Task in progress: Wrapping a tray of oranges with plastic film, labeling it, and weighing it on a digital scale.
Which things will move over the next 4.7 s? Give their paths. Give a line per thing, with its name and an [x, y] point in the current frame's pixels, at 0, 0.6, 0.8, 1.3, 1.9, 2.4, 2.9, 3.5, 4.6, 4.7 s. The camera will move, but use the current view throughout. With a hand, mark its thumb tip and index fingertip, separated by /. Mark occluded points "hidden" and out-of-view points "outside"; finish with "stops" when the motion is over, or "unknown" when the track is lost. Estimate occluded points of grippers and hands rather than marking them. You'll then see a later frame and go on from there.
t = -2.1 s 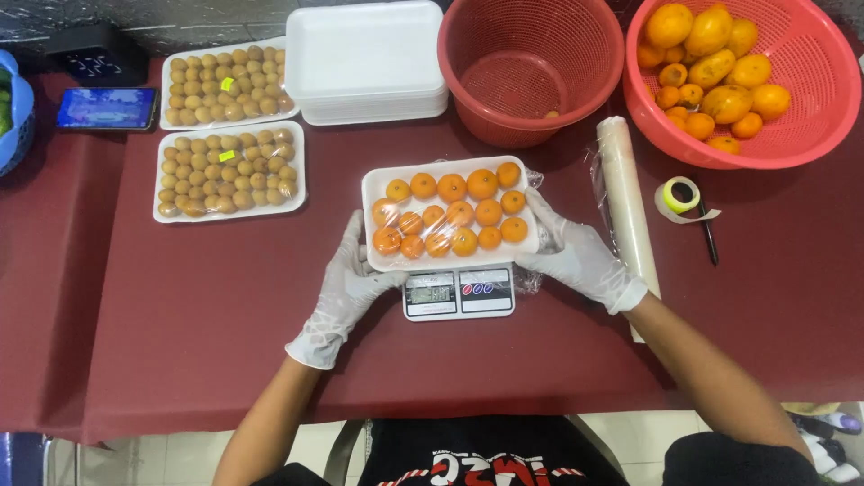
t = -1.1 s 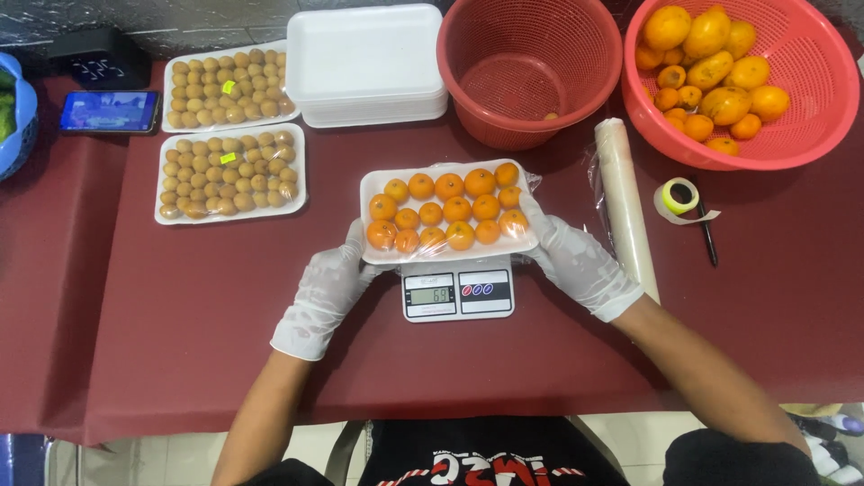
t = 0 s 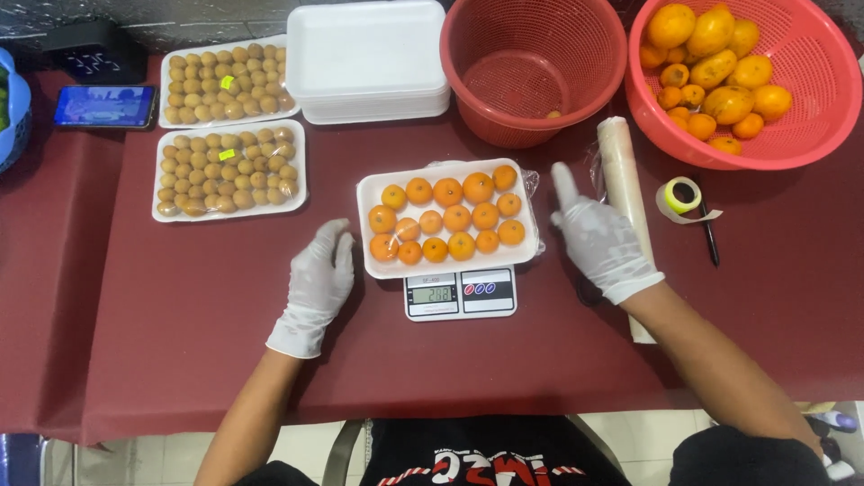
white tray of oranges in plastic film: [447, 217] [447, 220] [449, 219] [442, 239] [449, 269] [447, 279] [404, 258] [401, 247] stops
left hand: [346, 239]/[349, 227] [369, 203]/[388, 218] [365, 194]/[388, 210] [343, 213]/[374, 221] [357, 237]/[383, 241] [346, 247]/[378, 250] [293, 249]/[334, 246] [290, 248]/[324, 239] [295, 244]/[329, 238] [286, 244]/[322, 241]
right hand: [553, 220]/[561, 168] [527, 176]/[528, 171] [525, 175]/[519, 173] [525, 179]/[527, 191] [403, 200]/[405, 194] [429, 220]/[428, 217] [468, 179]/[465, 171] [489, 152]/[492, 166] [463, 172]/[431, 187] [466, 159]/[428, 179]

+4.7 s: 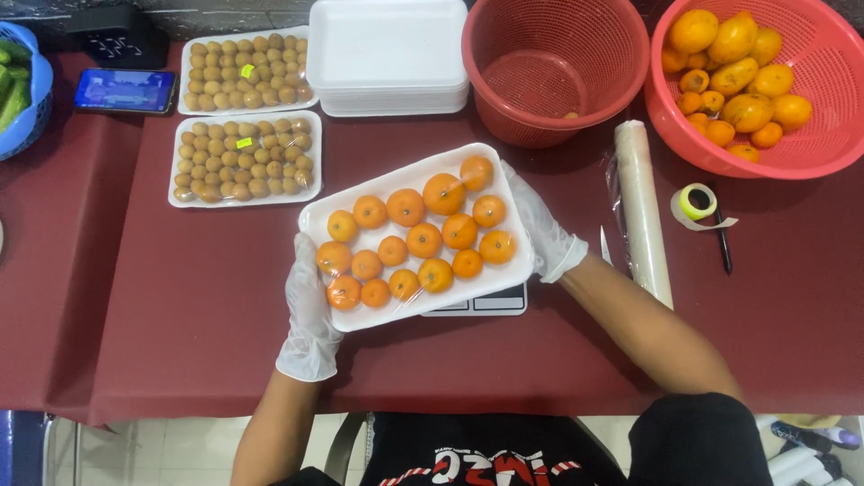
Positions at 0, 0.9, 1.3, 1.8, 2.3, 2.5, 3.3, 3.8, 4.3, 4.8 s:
white tray of oranges in plastic film: [416, 238] [392, 222] [398, 222] [401, 223] [399, 231] [400, 232] [412, 244] [419, 251] stops
left hand: [306, 233]/[341, 231] [273, 231]/[327, 207] [272, 232]/[326, 210] [283, 231]/[323, 219] [290, 235]/[324, 223] [293, 237]/[323, 223] [304, 240]/[338, 235] [307, 243]/[342, 237] [302, 246]/[337, 242] [307, 241]/[340, 249]
right hand: [490, 155]/[450, 174] [506, 209]/[499, 216] [501, 194]/[492, 191] [503, 205]/[500, 197] [496, 215]/[502, 205] [509, 213]/[500, 209] [504, 173]/[502, 132] [496, 175]/[500, 179] [501, 176]/[507, 192] [499, 181]/[502, 177]

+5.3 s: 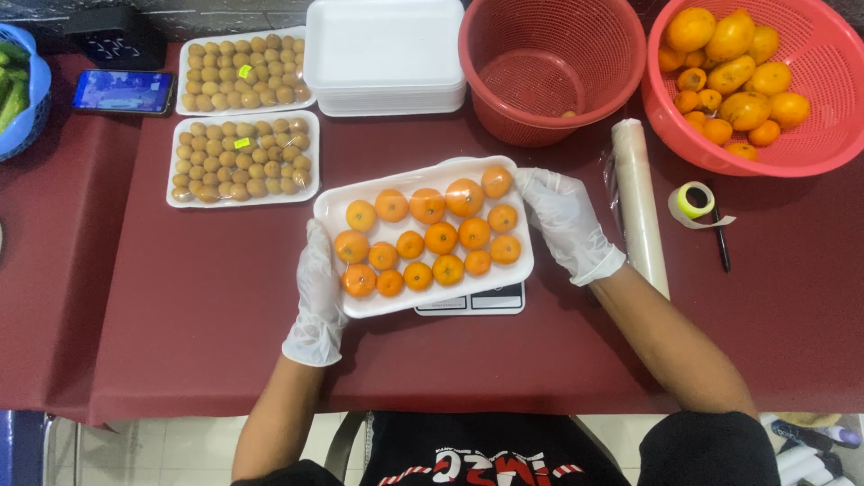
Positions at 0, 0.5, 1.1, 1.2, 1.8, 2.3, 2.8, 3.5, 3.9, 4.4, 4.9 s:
white tray of oranges in plastic film: [424, 236] [447, 212] [458, 211] stops
roll of neon yellow labels: [693, 203] [693, 203] [693, 203] [693, 203] [693, 203] [693, 203] [698, 199] [693, 196] [618, 188] [510, 217] [451, 197]
left hand: [318, 216]/[355, 221] [358, 175]/[385, 193] [375, 177]/[380, 184] [376, 179]/[378, 183] [369, 197]/[369, 167] [384, 173]/[382, 154] [504, 175]/[520, 163] [551, 191]/[572, 177] [544, 193]/[546, 165] [520, 232]/[510, 187] [469, 210]/[454, 171]
right hand: [511, 172]/[505, 177] [530, 161]/[519, 171] [528, 166]/[526, 183] [525, 168]/[524, 184] [529, 170]/[525, 189] [598, 168]/[594, 161] [684, 200]/[700, 170] [670, 214]/[695, 167] [590, 212]/[625, 158] [501, 246]/[523, 190] [695, 216]/[723, 183]

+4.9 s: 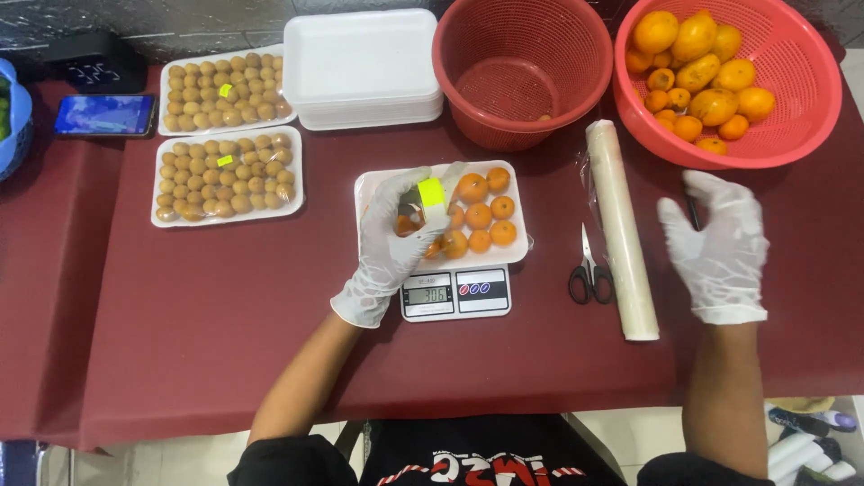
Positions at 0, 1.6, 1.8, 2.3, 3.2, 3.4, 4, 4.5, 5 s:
roll of neon yellow labels: [424, 203] [378, 189] [377, 189] [391, 194] stops
black pen: [693, 212] [803, 111] [672, 182] [486, 149] [468, 167] [463, 171] [460, 166] stops
left hand: [446, 215]/[429, 177] [411, 202]/[367, 160] [410, 202]/[364, 160] [422, 211]/[372, 171] [413, 207]/[370, 173] stops
right hand: [667, 209]/[692, 176] [790, 49]/[781, 41] [582, 128]/[592, 114] [419, 167]/[424, 164] [397, 185]/[405, 183] [393, 190]/[399, 187] [392, 186]/[396, 190] [390, 188]/[400, 184] [391, 186]/[400, 184]

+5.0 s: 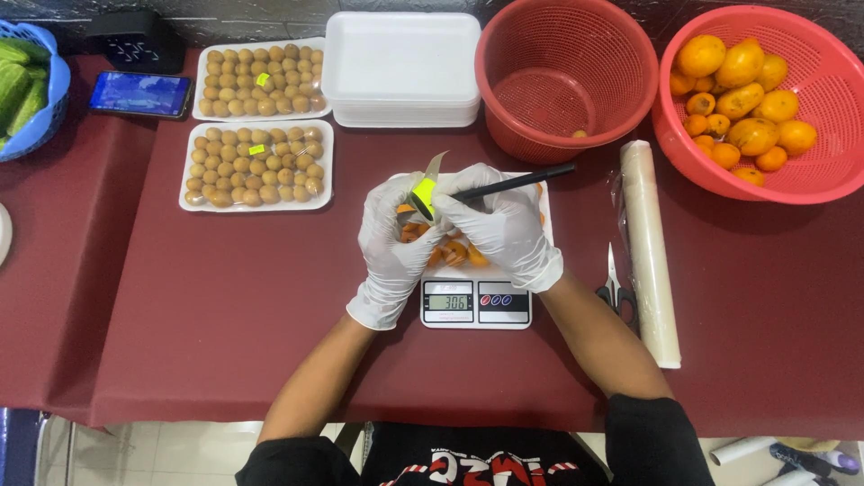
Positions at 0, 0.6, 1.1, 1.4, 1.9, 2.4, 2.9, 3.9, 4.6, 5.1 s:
black pen: [508, 184] [506, 180] [514, 175] [513, 177] [513, 174] [517, 172] stops

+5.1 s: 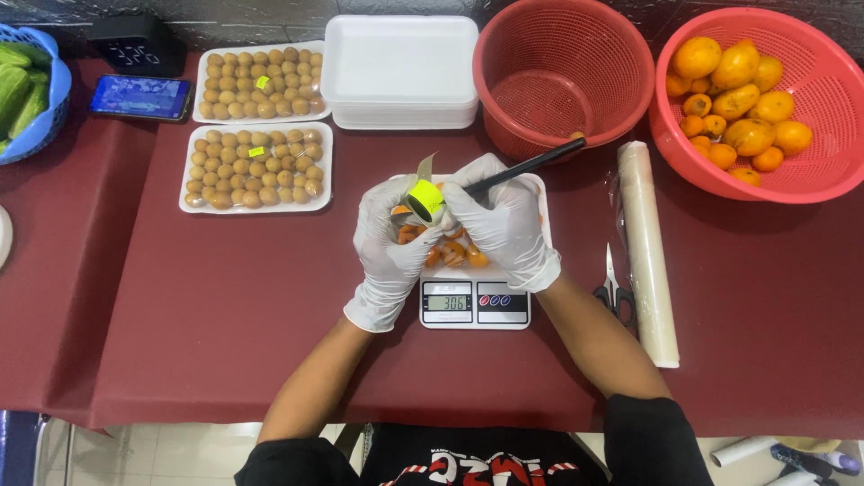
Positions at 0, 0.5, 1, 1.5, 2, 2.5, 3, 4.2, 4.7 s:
roll of neon yellow labels: [424, 201] [425, 201] [423, 202] [428, 204] [432, 204] [433, 204] [440, 210] [442, 217] [445, 219]
black pen: [517, 169] [520, 167] [562, 151] [819, 134] [799, 261] [710, 261] hidden [704, 270] [704, 270]
left hand: [447, 215]/[409, 184] [447, 215]/[407, 183] [450, 218]/[407, 181] [454, 220]/[416, 187] [456, 218]/[420, 189] [458, 221]/[420, 187] [458, 222]/[429, 189] stops
right hand: [439, 183]/[445, 187] [437, 184]/[444, 185] [480, 161]/[482, 173] [779, 102]/[766, 131] [743, 263]/[767, 291] [686, 272]/[708, 291] [609, 228]/[623, 202] [449, 225]/[458, 215] [467, 216]/[475, 220]

